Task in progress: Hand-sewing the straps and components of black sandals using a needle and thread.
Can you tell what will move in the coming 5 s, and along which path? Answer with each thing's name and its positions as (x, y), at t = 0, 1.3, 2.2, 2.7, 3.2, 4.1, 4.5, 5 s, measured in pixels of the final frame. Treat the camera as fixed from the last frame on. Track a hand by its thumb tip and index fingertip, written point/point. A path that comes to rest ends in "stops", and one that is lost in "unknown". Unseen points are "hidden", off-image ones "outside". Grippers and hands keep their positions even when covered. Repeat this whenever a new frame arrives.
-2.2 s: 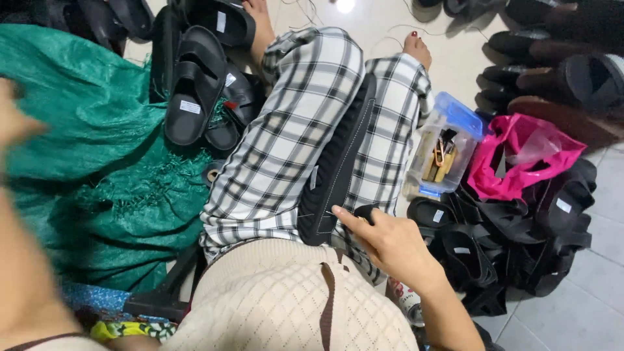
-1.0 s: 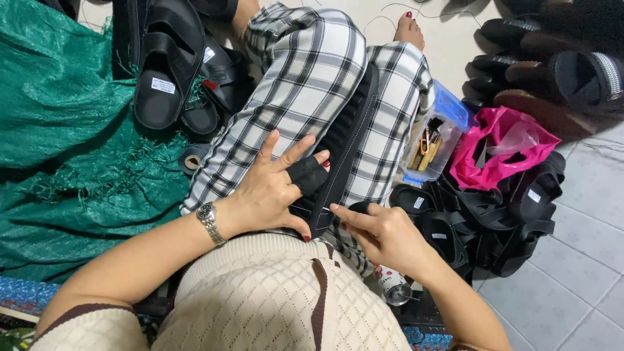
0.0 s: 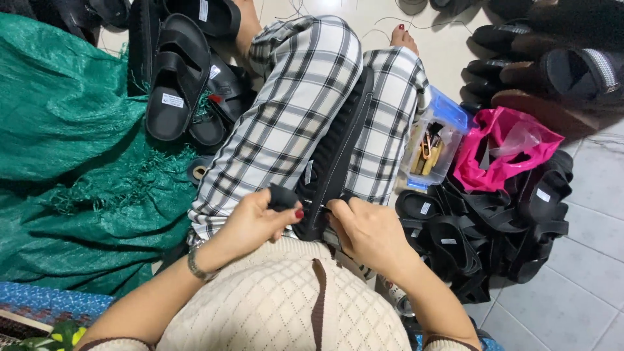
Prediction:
wooden-handled sewing awl: (330, 211) (345, 228) (379, 207) (422, 185) (335, 168) (333, 216) (334, 215) (337, 212)
thin sewing thread: (307, 204) (329, 212) (331, 216) (326, 212) hidden hidden hidden hidden
left hand: (298, 213)/(296, 198) (296, 212)/(299, 201) (306, 216)/(280, 219) (209, 220)/(225, 211) (325, 233)/(301, 210) (301, 240)/(317, 157) (303, 240)/(316, 164) (304, 234)/(318, 174)
right hand: (335, 216)/(335, 208) (349, 210)/(344, 202) (362, 209)/(357, 216) (406, 174)/(415, 153) (324, 160)/(366, 109) (347, 230)/(326, 208) (353, 226)/(327, 207) (352, 232)/(332, 201)

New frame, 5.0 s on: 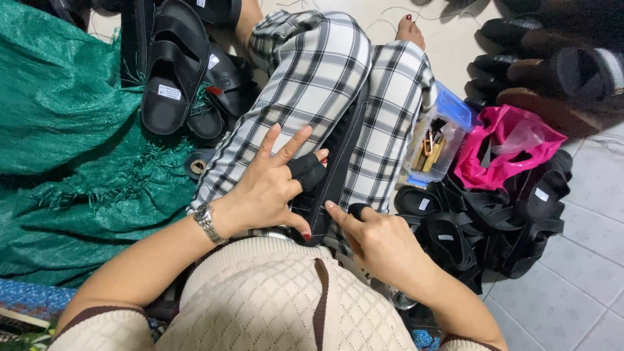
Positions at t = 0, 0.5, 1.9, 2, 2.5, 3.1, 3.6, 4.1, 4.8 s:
wooden-handled sewing awl: (337, 214) (332, 210) hidden hidden (384, 245) (531, 247) (392, 228) (389, 220) (342, 214)
thin sewing thread: hidden hidden (303, 210) (327, 216) (336, 224) (445, 221) (336, 216) (344, 199) (323, 214)
left hand: (303, 236)/(318, 174) (304, 232)/(316, 168) (312, 237)/(303, 198) (308, 237)/(304, 184) (325, 254)/(311, 186) (207, 164)/(180, 184) (285, 249)/(270, 254) (311, 221)/(277, 221) (271, 208)/(257, 130)
right hand: (352, 234)/(332, 203) (343, 227)/(326, 204) (392, 266)/(363, 221) (391, 253)/(383, 227) (369, 257)/(361, 256) (532, 217)/(533, 215) (358, 224)/(359, 224) (366, 223)/(362, 230) (355, 229)/(341, 202)

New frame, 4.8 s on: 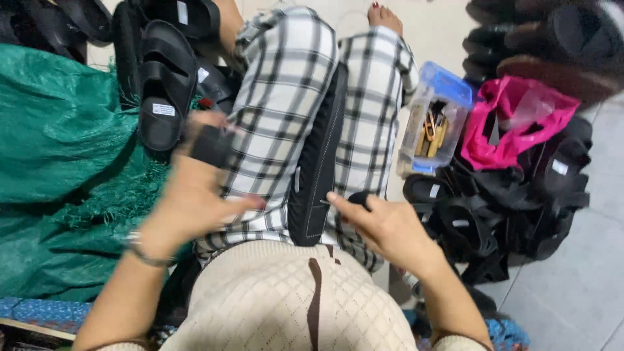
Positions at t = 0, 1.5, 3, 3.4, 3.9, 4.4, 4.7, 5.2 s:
wooden-handled sewing awl: (336, 205) (331, 197) (338, 220) (526, 209) (376, 205) (385, 185) (338, 197) (339, 198)
thin sewing thread: (315, 206) (303, 200) (324, 205) (323, 199) (322, 204) (332, 202) (312, 198) (301, 198)
left hand: (264, 205)/(241, 130) (288, 229)/(284, 216) (309, 215)/(294, 203) (173, 175)/(159, 156) (301, 224)/(293, 224) (269, 244)/(240, 252) (197, 155)/(169, 117) (297, 229)/(308, 149)
right hand: (352, 219)/(334, 193) (335, 204)/(340, 198) (346, 202)/(337, 195) (527, 189)/(553, 163) (352, 212)/(351, 217) (360, 180)/(361, 182) (354, 209)/(336, 182) (353, 211)/(328, 188)

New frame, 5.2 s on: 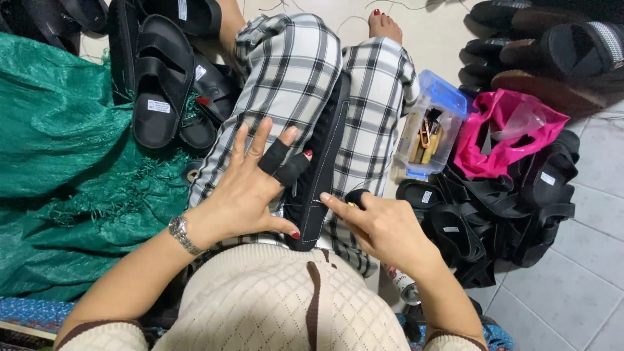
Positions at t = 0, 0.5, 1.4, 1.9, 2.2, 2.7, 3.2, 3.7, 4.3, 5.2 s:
wooden-handled sewing awl: (336, 205) (330, 202) (330, 199) (329, 204) (326, 202) (357, 207) (390, 213) (350, 208) (364, 218) (369, 199)
thin sewing thread: (297, 204) (298, 202) (299, 198) (299, 200) (300, 201) (342, 195) (344, 198) (331, 196) (324, 201) (319, 196)
left hand: (292, 234)/(307, 155) (295, 231)/(313, 161) (272, 237)/(275, 226) (305, 229)/(303, 210) (287, 197)/(288, 184) (303, 227)/(288, 184) (314, 237)/(299, 169) (291, 197)/(287, 183) (287, 226)/(256, 225) (151, 146)/(124, 158)
right hand: (350, 218)/(326, 194) (346, 222)/(324, 194) (336, 204)/(334, 195) (335, 207)/(323, 195) (337, 207)/(325, 195) (397, 244)/(366, 206) (373, 229)/(373, 227) (357, 199)/(349, 189) (348, 213)/(348, 210) (371, 204)/(359, 179)

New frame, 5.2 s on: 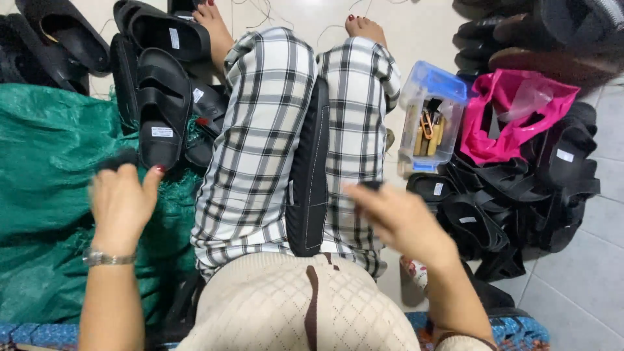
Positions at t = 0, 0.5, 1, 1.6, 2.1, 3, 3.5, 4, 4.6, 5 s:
wooden-handled sewing awl: (358, 203) (331, 206) (325, 204) (321, 202) (323, 208) (327, 220) (352, 206) (363, 194) (332, 201) (329, 199)
thin sewing thread: (313, 205) (298, 206) (297, 204) (295, 201) (301, 203) (312, 205) (318, 204) (316, 208) (308, 201) (297, 202)
left hand: (155, 171)/(131, 185) (295, 234)/(300, 161) (298, 236)/(301, 166) (273, 223)/(284, 212) (315, 234)/(289, 217) (288, 211)/(283, 206) (275, 206)/(277, 196) (297, 220)/(263, 226) (213, 167)/(195, 161) (292, 231)/(292, 149)
right hand: (362, 208)/(345, 184) (348, 218)/(324, 195) (342, 224)/(316, 194) (332, 212)/(325, 200) (346, 224)/(319, 207) (341, 205)/(327, 194) (347, 199)/(338, 174) (339, 194)/(341, 203) (350, 214)/(329, 191) (348, 214)/(322, 190)

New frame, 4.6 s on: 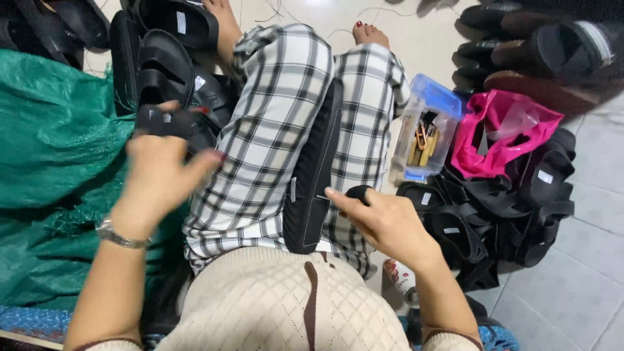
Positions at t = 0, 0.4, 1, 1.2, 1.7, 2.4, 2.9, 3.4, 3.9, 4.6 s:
wooden-handled sewing awl: (333, 200) (331, 197) (329, 199) (326, 195) (326, 196) (369, 221) (326, 198) (327, 197) (324, 196) (322, 197)
thin sewing thread: (308, 199) (299, 199) (299, 196) (300, 196) (300, 194) (314, 200) (296, 197) (295, 197) (298, 197) (303, 196)
left hand: (215, 159)/(197, 153) (292, 228)/(298, 146) (296, 230)/(311, 156) (296, 227)/(308, 156) (283, 212)/(296, 201) (298, 217)/(279, 178) (242, 181)/(233, 178) (212, 173)/(192, 159) (293, 230)/(303, 155) (295, 215)/(299, 200)
right hand: (350, 213)/(332, 190) (348, 213)/(325, 188) (344, 217)/(323, 190) (336, 210)/(318, 186) (330, 199)/(330, 195) (341, 227)/(343, 192) (346, 213)/(323, 187) (350, 216)/(320, 185) (334, 213)/(314, 185) (330, 200)/(327, 194)

